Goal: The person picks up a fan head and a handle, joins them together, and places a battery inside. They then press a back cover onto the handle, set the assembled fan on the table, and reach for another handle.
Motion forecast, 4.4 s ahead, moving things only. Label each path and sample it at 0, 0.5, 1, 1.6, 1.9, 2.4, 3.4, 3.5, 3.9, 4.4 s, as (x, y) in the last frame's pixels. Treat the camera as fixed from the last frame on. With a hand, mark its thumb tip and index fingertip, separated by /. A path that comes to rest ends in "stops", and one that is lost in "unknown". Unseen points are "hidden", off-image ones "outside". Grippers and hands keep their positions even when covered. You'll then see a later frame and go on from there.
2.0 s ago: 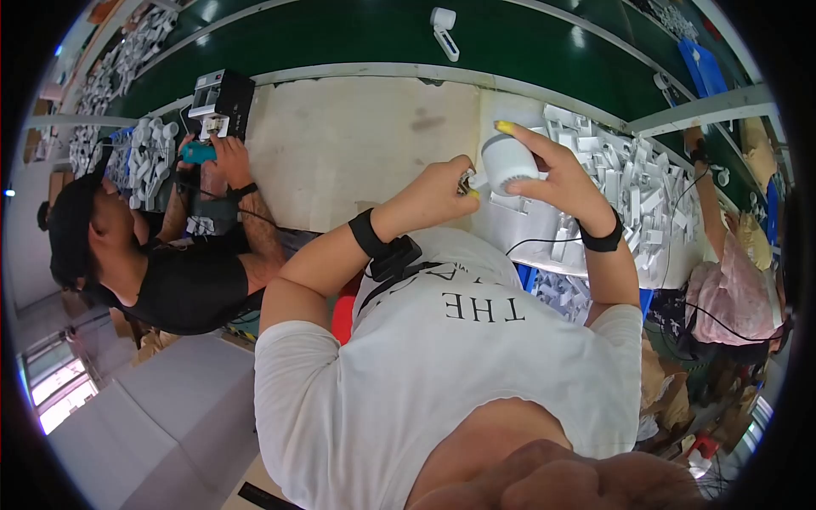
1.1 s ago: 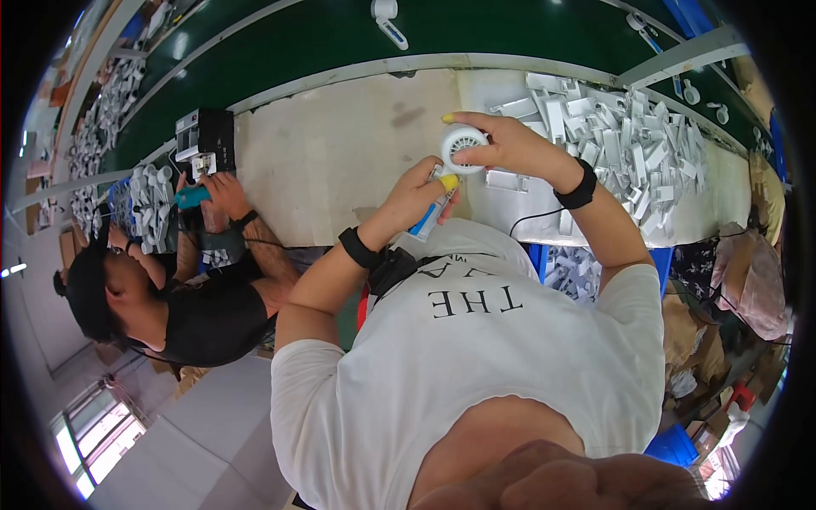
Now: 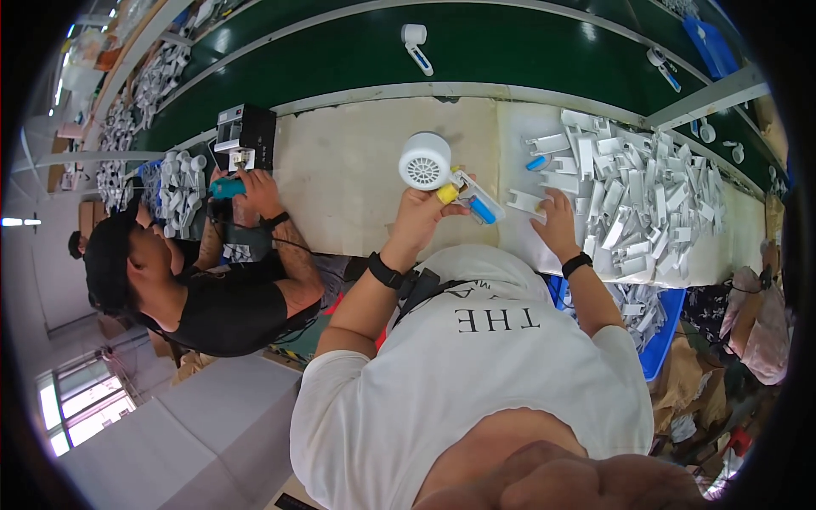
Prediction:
white handheld fan: (439, 173) (436, 170) (436, 178) (416, 165) (423, 169) (426, 156) (420, 148) (417, 146) (327, 150) (312, 155)
white handheld fan: (414, 45) (414, 45) (414, 45) (414, 45) (414, 45) (414, 45) (414, 45) (414, 45) (414, 45) (306, 37)
white plastic back cover: (527, 204) (505, 197) (473, 194) (469, 203) (462, 193) (461, 184) (449, 184) (446, 182) (368, 176) (309, 175)
left hand: (452, 187)/(460, 171) (445, 177)/(451, 161) (448, 181)/(447, 161) (434, 173)/(443, 154) (440, 176)/(445, 162) (440, 170)/(436, 150) (432, 167)/(433, 151) (427, 163)/(429, 149) (340, 161)/(333, 164) (358, 72)/(345, 62)
right hand: (534, 220)/(539, 202) (507, 206)/(515, 171) (473, 202)/(475, 164) (482, 218)/(500, 214) (468, 216)/(482, 207) (469, 212)/(481, 207) (454, 222)/(471, 208) (455, 222)/(469, 205) (474, 217)/(481, 205) (481, 207)/(488, 202)

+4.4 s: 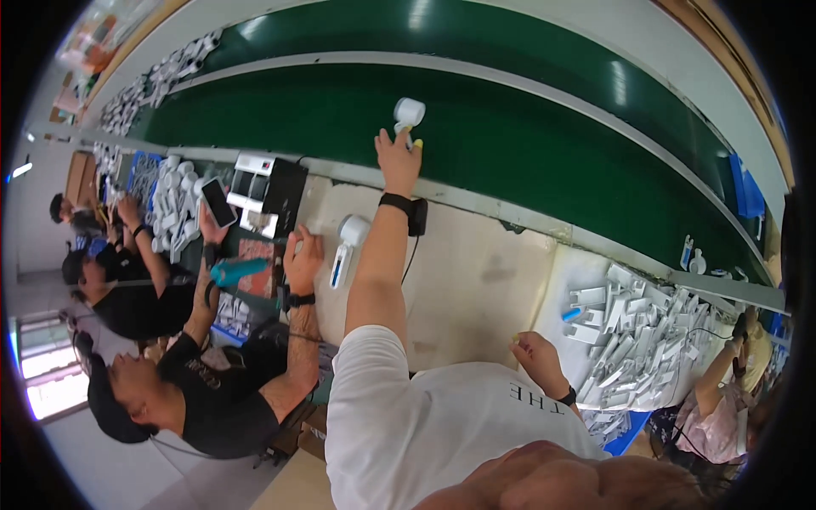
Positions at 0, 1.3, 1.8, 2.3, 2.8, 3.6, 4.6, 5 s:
white handheld fan: (405, 125) (385, 260) stops
white handheld fan: hidden (672, 237) (661, 226) (559, 350) (564, 378) (558, 384) (522, 327) (501, 325)
white plastic back cover: hidden hidden hidden hidden hidden hidden (606, 301) (552, 345)
left hand: (420, 146)/(409, 128) (415, 321)/(410, 302) (502, 340)/(511, 325) (515, 329)/(539, 318) (533, 374)/(542, 365) (532, 392)/(535, 373) (527, 344)/(534, 330) (508, 338)/(518, 323)
right hand: (515, 347)/(521, 341) (682, 242)/(689, 238) (655, 245)/(671, 227) (560, 367)/(595, 329) (570, 377)/(593, 367) (569, 401)/(569, 373) (602, 315)/(615, 294) (555, 358)/(550, 348)

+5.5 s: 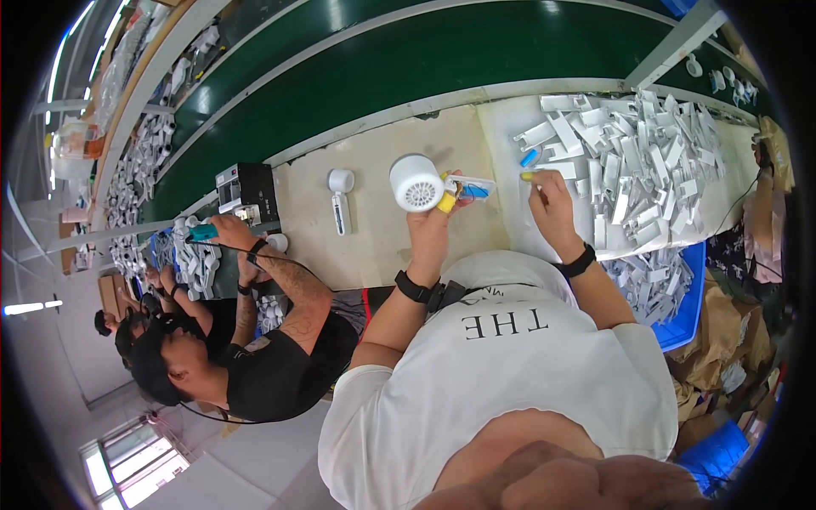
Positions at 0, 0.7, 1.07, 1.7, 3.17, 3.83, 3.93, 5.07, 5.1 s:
white handheld fan: (433, 186) (372, 204) (380, 202) (407, 195) (396, 194) (372, 186) (363, 185) (369, 191) (369, 191)
white plastic back cover: (492, 209) (441, 219) (527, 193) (529, 183) (435, 212) hidden hidden (368, 214) (368, 214)
left hand: (450, 194)/(447, 174) (387, 210)/(387, 192) (393, 210)/(396, 194) (422, 203)/(428, 184) (409, 197)/(406, 179) (368, 198)/(359, 190) (359, 201)/(351, 192) (464, 185)/(458, 181) (467, 179)/(462, 175)
right hand: (535, 189)/(530, 175) (455, 223)/(441, 204) (530, 193)/(539, 176) (531, 191)/(527, 180) (464, 215)/(467, 205) (610, 151)/(614, 143) (662, 137)/(668, 130) (687, 87)/(692, 85) (688, 90)/(693, 87)

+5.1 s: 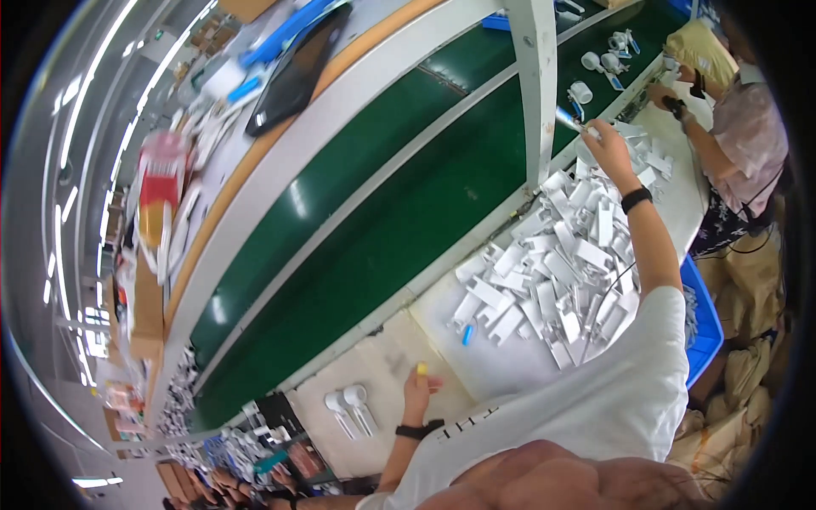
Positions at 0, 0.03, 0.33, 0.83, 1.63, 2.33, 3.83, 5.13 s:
white handheld fan: (581, 127) (581, 131) (457, 380) (410, 464) (428, 429) (423, 430) (429, 435) (427, 423)
left hand: (430, 374)/(429, 367) (429, 371)/(429, 362) (418, 351)/(459, 344) (443, 428)/(465, 414) (458, 407)/(448, 393) (407, 419)/(419, 408) (438, 422)/(435, 415) (444, 425)/(447, 422)
right hand: (584, 138)/(589, 128) (586, 148)/(589, 136) (508, 342)/(490, 340) (450, 422)/(428, 429) (461, 398)/(434, 398) (467, 405)/(450, 370) (472, 404)/(444, 381) (437, 409)/(418, 391)

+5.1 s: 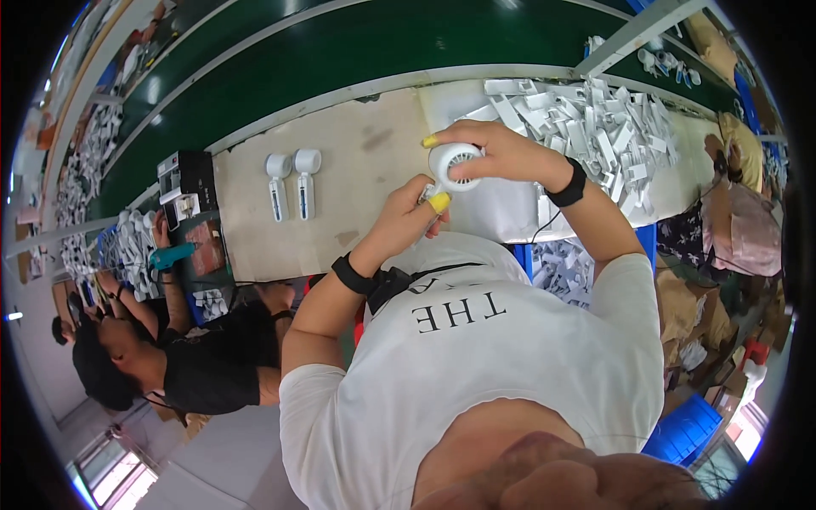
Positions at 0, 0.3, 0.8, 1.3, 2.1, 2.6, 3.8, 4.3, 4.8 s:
white handheld fan: (446, 177) (414, 151) (384, 144) (381, 145) (388, 115) (383, 136) (325, 183) stops
white handheld fan: (593, 47) (593, 47) (593, 47) (593, 47) (593, 47) (593, 47) (450, 145) (452, 169) (481, 171)
white plastic back cover: hidden (504, 156) (486, 125) (423, 154) (436, 145) (386, 166) (323, 205) stops
left hand: (445, 202)/(444, 203) (419, 170)/(433, 164) (398, 157)/(405, 141) (384, 157)/(393, 138) (388, 139)/(388, 119) (374, 159)/(364, 158) (425, 146)/(435, 136) (412, 150)/(441, 152) (433, 181)/(447, 177)
right hand: (458, 169)/(438, 143) (509, 152)/(503, 144) (486, 151)/(489, 123) (431, 177)/(423, 136) (442, 161)/(444, 164) (493, 102)/(493, 101) (442, 189)/(434, 179) (455, 194)/(479, 131) (489, 180)/(492, 145)

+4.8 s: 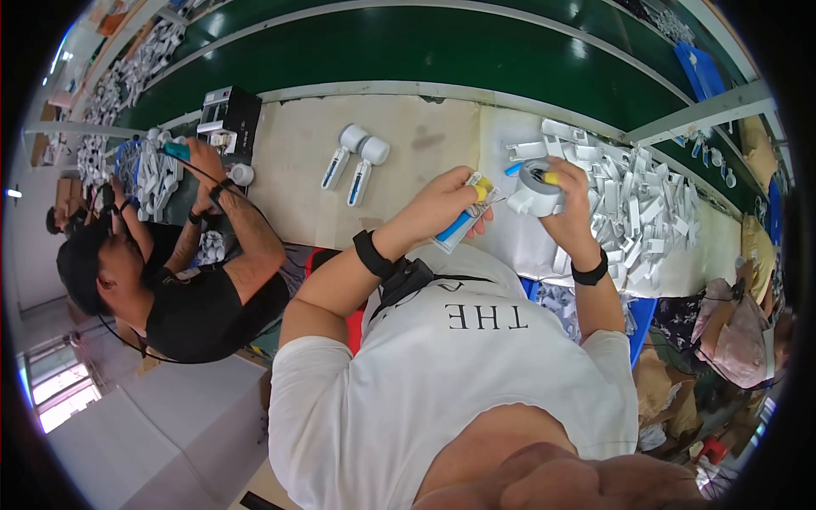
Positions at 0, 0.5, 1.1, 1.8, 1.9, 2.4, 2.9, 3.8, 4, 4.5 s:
white handheld fan: (520, 198) (524, 191) (515, 195) (492, 204) (491, 203) (458, 147) (451, 142) (522, 104) (537, 103) (509, 110)
white plastic back cover: hidden hidden hidden hidden hidden (550, 153) (481, 166) (502, 155) (521, 152) (514, 152)
left hand: (479, 192)/(491, 193) (486, 208)/(487, 200) (488, 222)/(483, 200) (478, 223)/(475, 224) (478, 219)/(478, 222) (460, 164)/(472, 158) (452, 157)/(461, 145) (480, 123)/(483, 106) (507, 123)/(511, 110) (491, 127)/(499, 114)
right hand: (526, 208)/(540, 176) (535, 188)/(544, 181) (535, 210)/(519, 172) (502, 206)/(491, 178) (515, 186)/(499, 170) (546, 161)/(559, 144) (490, 191)/(494, 151) (520, 179)/(520, 183) (531, 177)/(536, 181) (527, 175)/(529, 168)

